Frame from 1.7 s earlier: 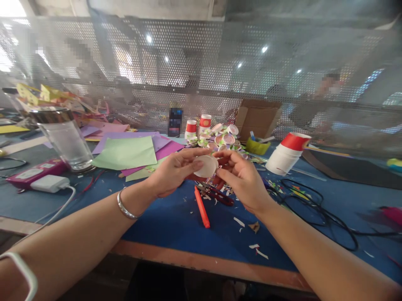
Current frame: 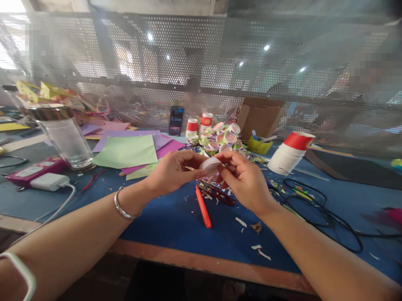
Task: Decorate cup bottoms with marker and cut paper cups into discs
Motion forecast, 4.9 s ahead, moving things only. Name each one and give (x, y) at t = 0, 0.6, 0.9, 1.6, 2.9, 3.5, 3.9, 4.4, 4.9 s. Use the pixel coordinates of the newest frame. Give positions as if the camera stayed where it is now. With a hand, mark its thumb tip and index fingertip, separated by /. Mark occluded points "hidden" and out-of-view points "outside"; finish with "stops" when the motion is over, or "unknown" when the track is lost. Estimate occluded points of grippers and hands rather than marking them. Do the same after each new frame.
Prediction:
white paper cup bottom: (210, 165) (210, 166) (209, 166) (207, 175) (179, 188) stops
white paper cup bottom: (212, 170) (214, 170) (213, 170) (210, 175) (207, 175) (191, 152) (194, 152) (194, 155) (197, 160)
small dark red scissors: (217, 193) (217, 193) (217, 193) (217, 193) (217, 193) (210, 188) (216, 177) (214, 170) (211, 170)
left hand: (212, 174)/(211, 165) (212, 179)/(213, 159) (211, 180)/(213, 158) (216, 193)/(206, 168) (204, 178)/(203, 177) (197, 162)/(188, 158) (198, 164)/(188, 163) (198, 166)/(193, 146) (199, 171)/(201, 152)
right hand: (216, 166)/(213, 160) (215, 165)/(213, 160) (214, 165)/(212, 160) (212, 170)/(208, 171) (213, 172)/(209, 170) (215, 191)/(217, 194) (217, 172)/(218, 176) (208, 176)/(210, 170) (208, 176)/(207, 172)

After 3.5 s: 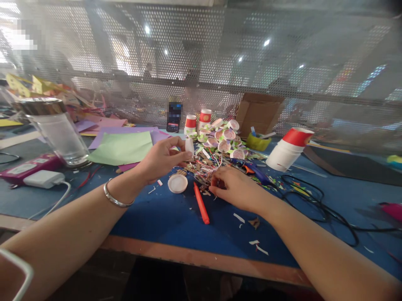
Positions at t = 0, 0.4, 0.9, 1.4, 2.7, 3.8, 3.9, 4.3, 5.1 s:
white paper cup bottom: (189, 148) (192, 148) (192, 150) (195, 156) (196, 156) (196, 160) (196, 160) (196, 159) (196, 178)
small dark red scissors: (209, 184) (215, 172) (212, 166) (209, 165) (209, 167) (209, 169) (209, 169) (208, 169) (209, 164)
left hand: (195, 157)/(186, 154) (196, 160)/(185, 159) (196, 162)/(191, 142) (197, 168)/(199, 148) (198, 167)/(201, 148) (196, 168)/(206, 153) (196, 169)/(207, 153) (194, 169)/(207, 153) (206, 183)/(200, 186)
right hand: (213, 188)/(215, 191) (215, 168)/(216, 173) (206, 172)/(208, 167) (206, 172)/(205, 168) (208, 172)/(207, 170) (208, 171)/(207, 170) (208, 172)/(207, 171) (208, 173)/(207, 171) (204, 176)/(210, 167)

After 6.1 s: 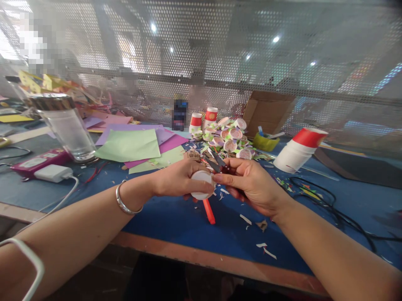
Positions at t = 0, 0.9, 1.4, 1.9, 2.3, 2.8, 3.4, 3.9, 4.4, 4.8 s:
white paper cup bottom: (202, 184) (202, 165) (203, 168) (204, 170) (205, 172) (204, 172) (203, 173) (203, 173) (203, 173) (204, 167)
small dark red scissors: (218, 165) (226, 157) (221, 163) (221, 166) (223, 167) (222, 167) (221, 167) (221, 167) (222, 167) (226, 159)
left hand: (216, 191)/(207, 194) (216, 167)/(212, 171) (217, 172)/(211, 173) (217, 176)/(212, 179) (217, 177)/(213, 179) (216, 178)/(216, 176) (214, 180)/(214, 177) (213, 180)/(214, 178) (213, 180)/(209, 181) (212, 178)/(212, 171)
right hand: (210, 178)/(216, 176) (226, 156)/(224, 171) (217, 167)/(213, 169) (213, 171)/(212, 169) (215, 173)/(214, 171) (214, 174)/(214, 172) (214, 173)/(214, 174) (214, 173)/(214, 174) (214, 172)/(215, 176) (220, 159)/(219, 164)

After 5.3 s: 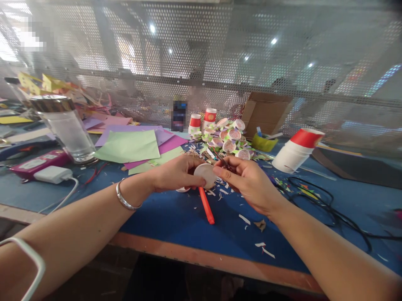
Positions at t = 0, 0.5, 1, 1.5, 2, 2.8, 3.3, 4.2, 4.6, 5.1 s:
white paper cup bottom: (205, 176) (212, 160) (213, 156) (210, 149) (211, 151) (209, 149) (209, 150) (205, 174) (208, 179) (208, 178)
small dark red scissors: (220, 162) (232, 152) (231, 149) (226, 155) (226, 157) (222, 161) (220, 163) (232, 165) (230, 165) (230, 163)
left hand: (209, 186)/(210, 181) (213, 167)/(213, 154) (210, 163)/(204, 158) (203, 159)/(205, 154) (204, 161)/(206, 159) (203, 160)/(204, 159) (204, 161)/(203, 162) (207, 164)/(206, 166) (217, 169)/(214, 171) (218, 174)/(216, 172)
right hand: (211, 171)/(213, 169) (222, 159)/(224, 163) (227, 155)/(226, 163) (225, 155)/(226, 173) (223, 157)/(222, 175) (217, 162)/(220, 177) (216, 163)/(221, 179) (215, 169)/(222, 167) (213, 171)/(217, 172) (214, 170)/(218, 173)

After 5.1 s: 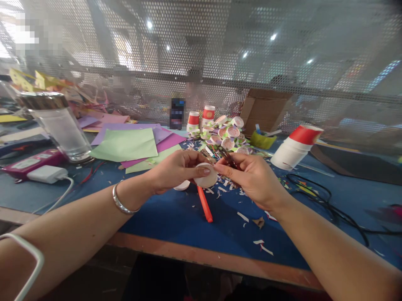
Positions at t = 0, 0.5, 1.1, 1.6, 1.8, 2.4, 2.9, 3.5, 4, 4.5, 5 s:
white paper cup bottom: (205, 176) (206, 173) (208, 171) (205, 161) (205, 161) (206, 162) (206, 164) stops
left hand: (216, 172)/(214, 169) (216, 170)/(211, 168) (217, 170)/(213, 166) (211, 157)/(203, 156) (210, 159)/(203, 156) (210, 159)/(203, 158) (212, 162)/(204, 161) (213, 164)/(203, 163) (213, 164)/(206, 162) (210, 166)/(209, 155) (209, 165)/(214, 158)
right hand: (212, 167)/(216, 171) (213, 165)/(216, 169) (217, 163)/(225, 170) (225, 154)/(220, 166) (215, 164)/(220, 171) (214, 167)/(219, 170) (214, 167)/(219, 172) (215, 169)/(221, 175) (216, 168)/(224, 178) (225, 153)/(222, 165) (213, 164)/(218, 169)

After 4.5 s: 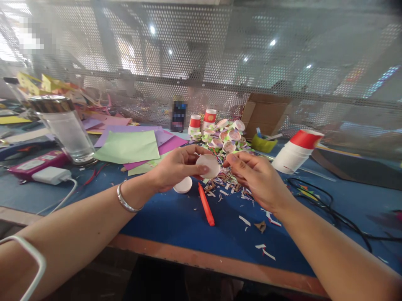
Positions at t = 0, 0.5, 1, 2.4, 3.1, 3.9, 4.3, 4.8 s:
white paper cup bottom: (208, 166) (209, 169) (206, 164) (207, 170) (203, 171) (202, 174) (204, 182) (191, 197)
small dark red scissors: (229, 160) (224, 162) (225, 161) (225, 165) (223, 165) (225, 157) (222, 159) (231, 160)
left hand: (212, 170)/(212, 158) (212, 169)/(216, 161) (210, 167)/(211, 155) (211, 171)/(211, 169) (210, 169)/(210, 170) (211, 170)/(210, 175) (216, 177)/(213, 184) (197, 187)/(201, 186)
right hand: (227, 157)/(224, 168) (216, 167)/(221, 172) (217, 166)/(218, 167) (219, 169)/(221, 170) (217, 171)/(219, 172) (219, 163)/(221, 166) (215, 167)/(220, 173) (220, 163)/(227, 171)

